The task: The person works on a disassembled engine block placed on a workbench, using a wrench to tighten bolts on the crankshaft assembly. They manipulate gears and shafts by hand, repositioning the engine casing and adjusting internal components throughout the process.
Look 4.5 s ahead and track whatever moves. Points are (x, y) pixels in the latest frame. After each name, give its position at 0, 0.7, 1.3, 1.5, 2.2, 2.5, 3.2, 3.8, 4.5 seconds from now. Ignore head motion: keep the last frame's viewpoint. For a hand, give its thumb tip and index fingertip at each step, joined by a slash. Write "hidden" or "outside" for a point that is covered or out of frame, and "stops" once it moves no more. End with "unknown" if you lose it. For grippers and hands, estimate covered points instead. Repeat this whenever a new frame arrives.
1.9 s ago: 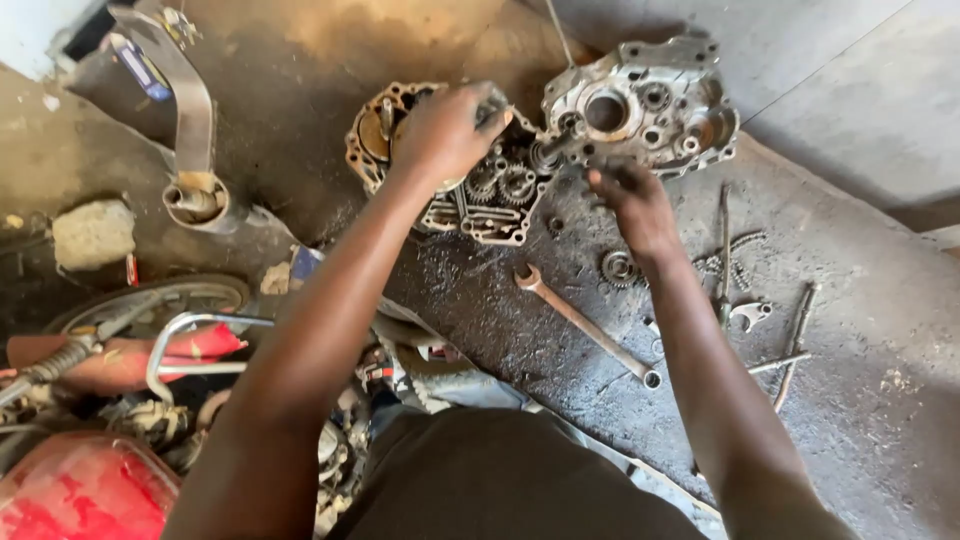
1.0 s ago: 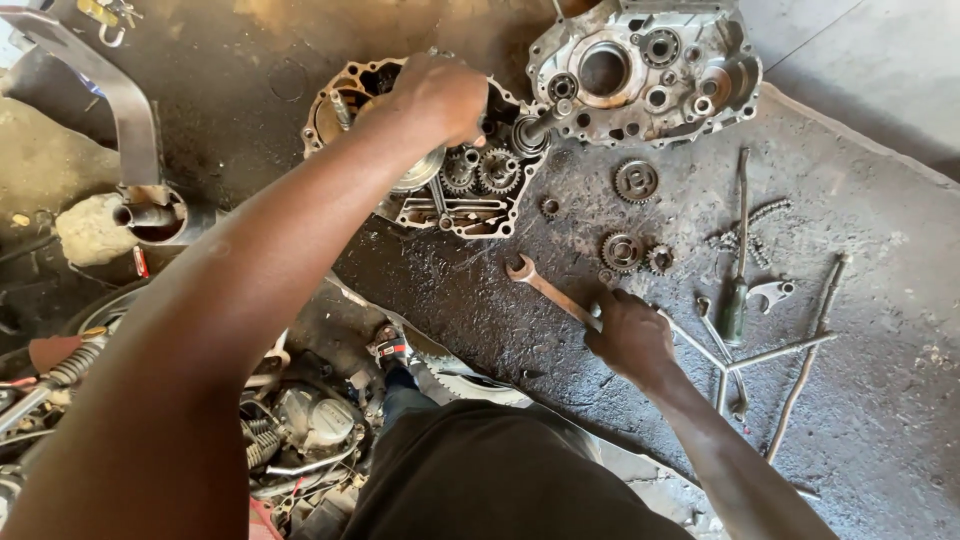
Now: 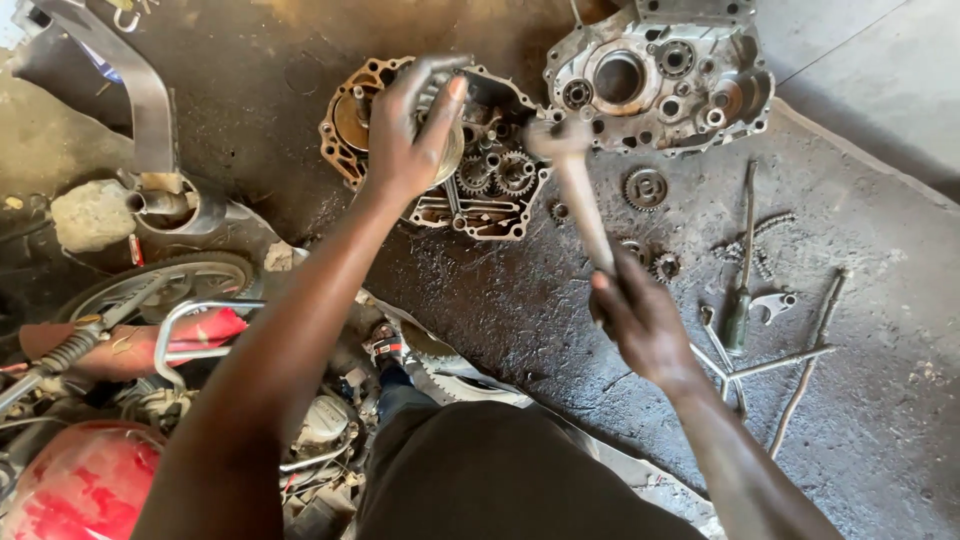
rusty combination wrench: (591, 233) (505, 194) (515, 173) (503, 177) (505, 178) (508, 192) (591, 283) (582, 311) (582, 311)
left hand: (455, 85)/(466, 63) (445, 81)/(444, 47) (445, 84)/(451, 64) (447, 83)/(451, 67) (446, 86)/(452, 75) (447, 86)/(453, 76) (500, 182)/(398, 100) (489, 185)/(407, 109) (488, 189)/(410, 107)
right hand: (596, 281)/(598, 241) (518, 247)/(520, 199) (526, 241)/(527, 197) (514, 243)/(518, 195) (516, 238)/(519, 194) (517, 240)/(520, 198) (582, 325)/(589, 294) (494, 139)/(497, 132) (513, 188)/(510, 170)

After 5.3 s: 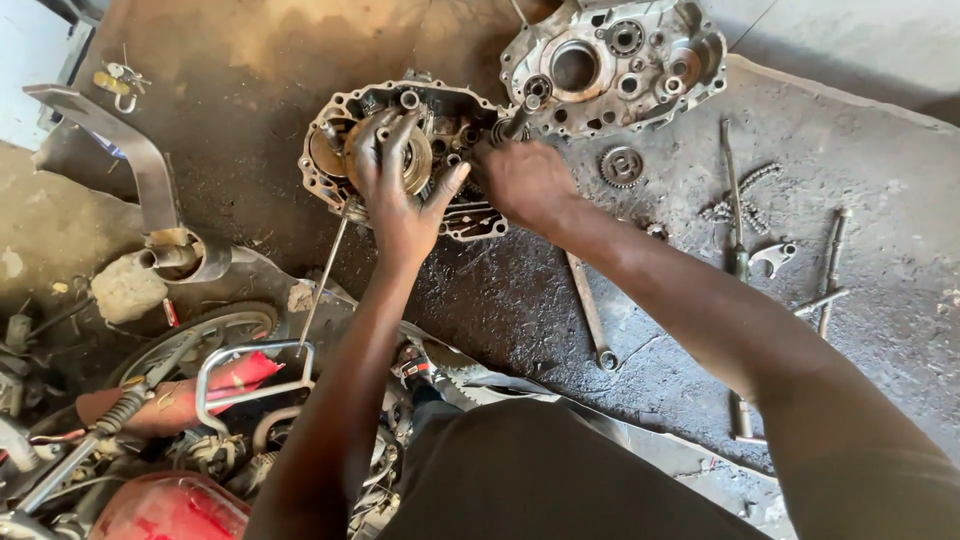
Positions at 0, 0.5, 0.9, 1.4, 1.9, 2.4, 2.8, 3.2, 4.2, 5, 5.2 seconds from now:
left hand: (461, 164)/(414, 116) (464, 178)/(452, 148) (421, 182)/(405, 158) (392, 148)/(379, 111) (394, 148)/(386, 116) (390, 148)/(390, 116) (390, 150)/(390, 119) (386, 148)/(393, 122) (396, 149)/(395, 124) stops
right hand: (495, 169)/(501, 189) (492, 169)/(491, 176) (492, 182)/(497, 179) (459, 202)/(439, 190) (463, 194)/(452, 178) (436, 184)/(440, 177) (508, 190)/(510, 190) (525, 160)/(538, 172) (502, 168)/(509, 170) (443, 195)/(479, 193) (440, 191)/(467, 186)

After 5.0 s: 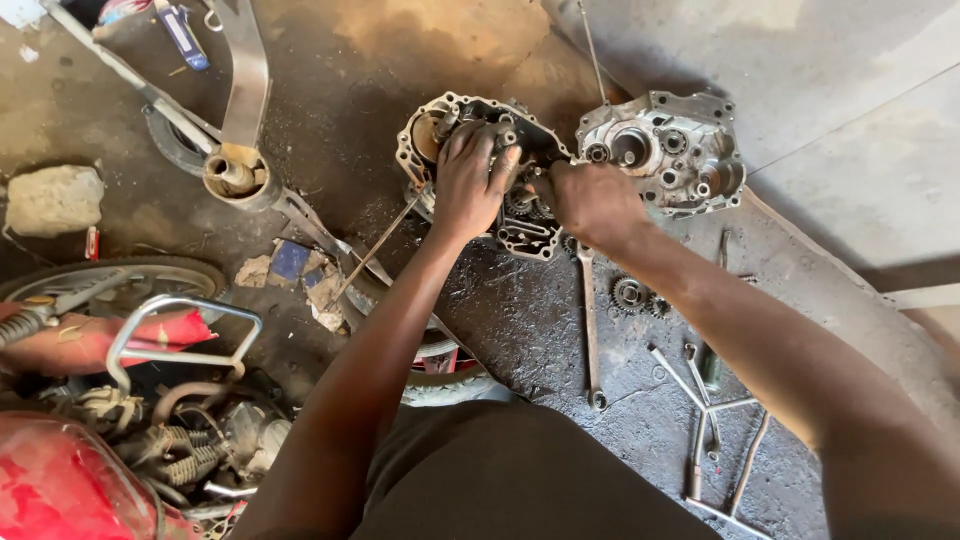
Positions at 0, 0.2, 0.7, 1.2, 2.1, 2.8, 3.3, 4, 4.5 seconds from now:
crankcase half with crankshaft and gears: (487, 174) (487, 174) (487, 174) (487, 174) (487, 174) (487, 174) (487, 174) (499, 172) (512, 182)
left hand: (515, 148)/(509, 130) (516, 147)/(509, 127) (517, 147)/(509, 130) (517, 148)/(508, 129) (516, 146)/(512, 124) (517, 147)/(510, 128) (518, 149)/(513, 122) (462, 88)/(442, 88) (474, 110)/(447, 118)
right hand: (539, 197)/(564, 206) (540, 192)/(557, 198) (539, 191)/(541, 192) (545, 183)/(550, 185) (568, 203)/(572, 209) (539, 182)/(545, 179) (545, 194)/(547, 175) (604, 228)/(609, 219) (606, 204)/(597, 211)

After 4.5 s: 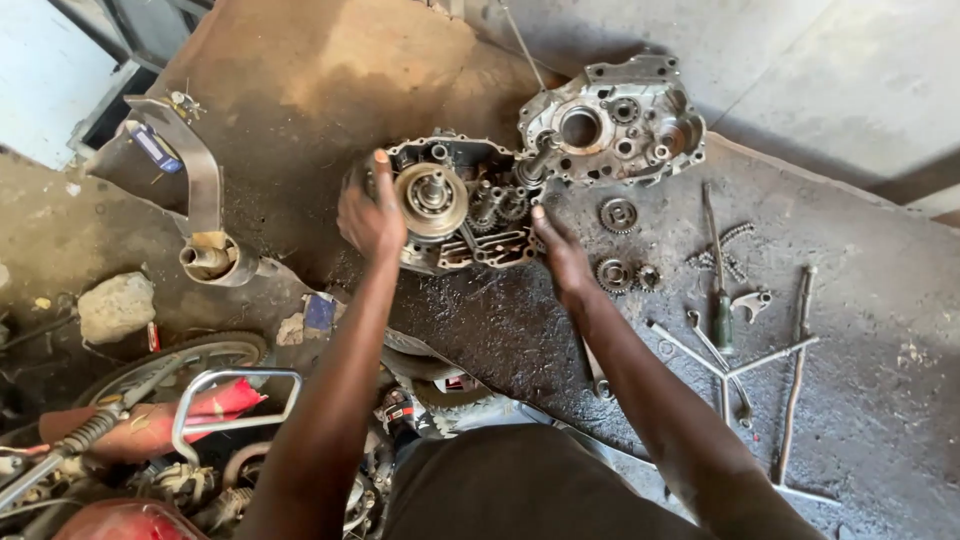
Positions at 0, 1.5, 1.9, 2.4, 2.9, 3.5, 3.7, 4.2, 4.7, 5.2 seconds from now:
crankcase half with crankshaft and gears: (458, 202) (459, 208) (460, 205) (462, 205) (481, 205) (478, 209) (478, 209) (475, 217) (473, 215) (464, 213)
grooved steel shift drum: hidden (385, 159) (390, 152) (404, 82) (341, 114) (768, 299) (821, 280) (803, 284) (784, 288) (784, 288)
left hand: (381, 152)/(373, 163) (377, 153)/(359, 150) (390, 166)/(379, 160) (427, 83)/(416, 73) (321, 60)/(342, 100) (709, 268)/(703, 249) (526, 174)/(540, 159) (394, 174)/(384, 159) (428, 186)/(402, 170) (419, 188)/(403, 183)
right hand: (533, 205)/(543, 209) (490, 260)/(535, 212) (489, 257)/(534, 210) (496, 260)/(537, 216) (520, 265)/(551, 207) (756, 278)/(761, 278) (789, 284)/(820, 270) (710, 164)/(739, 151) (626, 124)/(650, 95) (541, 96)/(575, 87)

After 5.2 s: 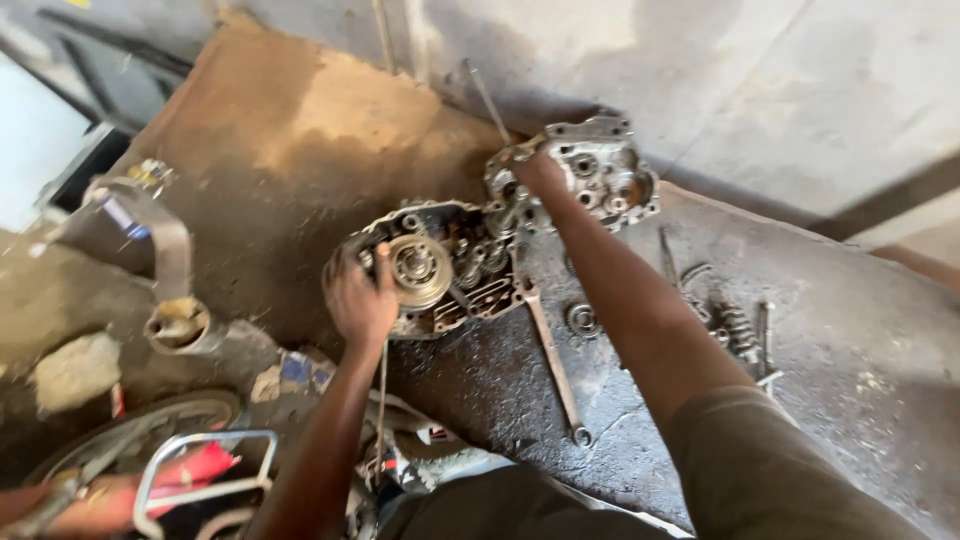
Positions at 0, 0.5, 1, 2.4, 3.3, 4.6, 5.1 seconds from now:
crankcase half with crankshaft and gears: (430, 268) (435, 269) (434, 265) (440, 251) (445, 248) stops
empty silver crankcase half: (576, 175) (580, 177) (613, 172) (668, 300) (702, 318) (710, 290) (692, 294)
left hand: (383, 250)/(367, 245) (379, 246)/(375, 248) (385, 252)/(375, 261) (486, 310)/(452, 296) (420, 285)/(410, 277) stops
right hand: (502, 152)/(534, 142) (494, 149)/(536, 136) (617, 101)/(604, 117) (768, 279)/(691, 226) (794, 303)/(743, 256) (632, 215)/(678, 214) (603, 330)/(602, 318)

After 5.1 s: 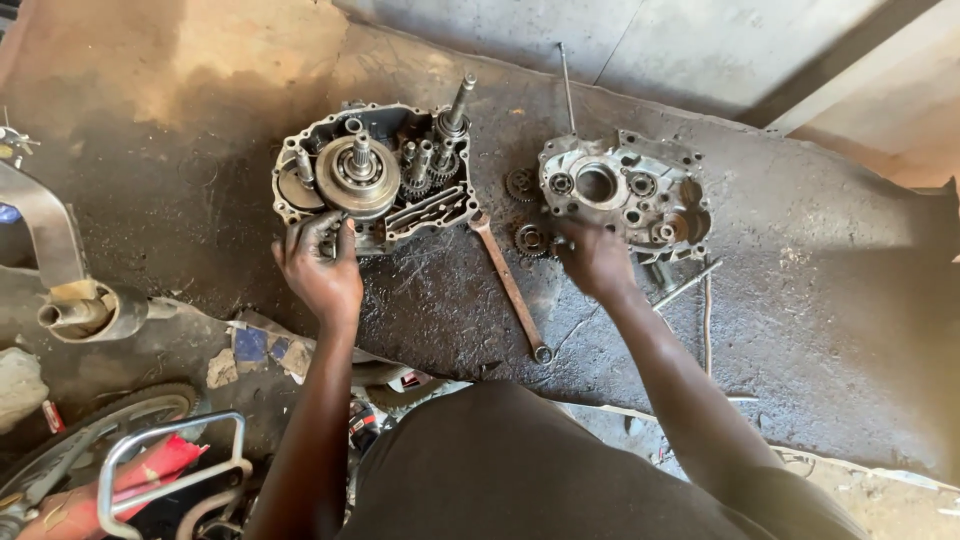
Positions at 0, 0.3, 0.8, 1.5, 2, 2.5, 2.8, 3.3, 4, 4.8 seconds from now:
small steel gear: hidden hidden hidden (538, 217) (492, 166) (416, 55) (380, 37) (403, 27) (418, 41) (423, 36)
left hand: (350, 224)/(338, 217) (355, 227)/(341, 218) (319, 211)/(300, 204) (266, 127)/(286, 138) (269, 135)/(290, 145) (264, 125)/(292, 139) (269, 130)/(294, 144) (271, 132)/(294, 146) (285, 114)/(311, 123) (290, 100)/(312, 86)
right hand: (549, 243)/(547, 231) (549, 274)/(540, 246) (562, 271)/(550, 255) (543, 220)/(544, 199) (482, 192)/(491, 133) (407, 18)/(392, 21) outside/(367, 13) (371, 59)/(385, 33) (384, 45)/(408, 35) (390, 43)/(412, 34)

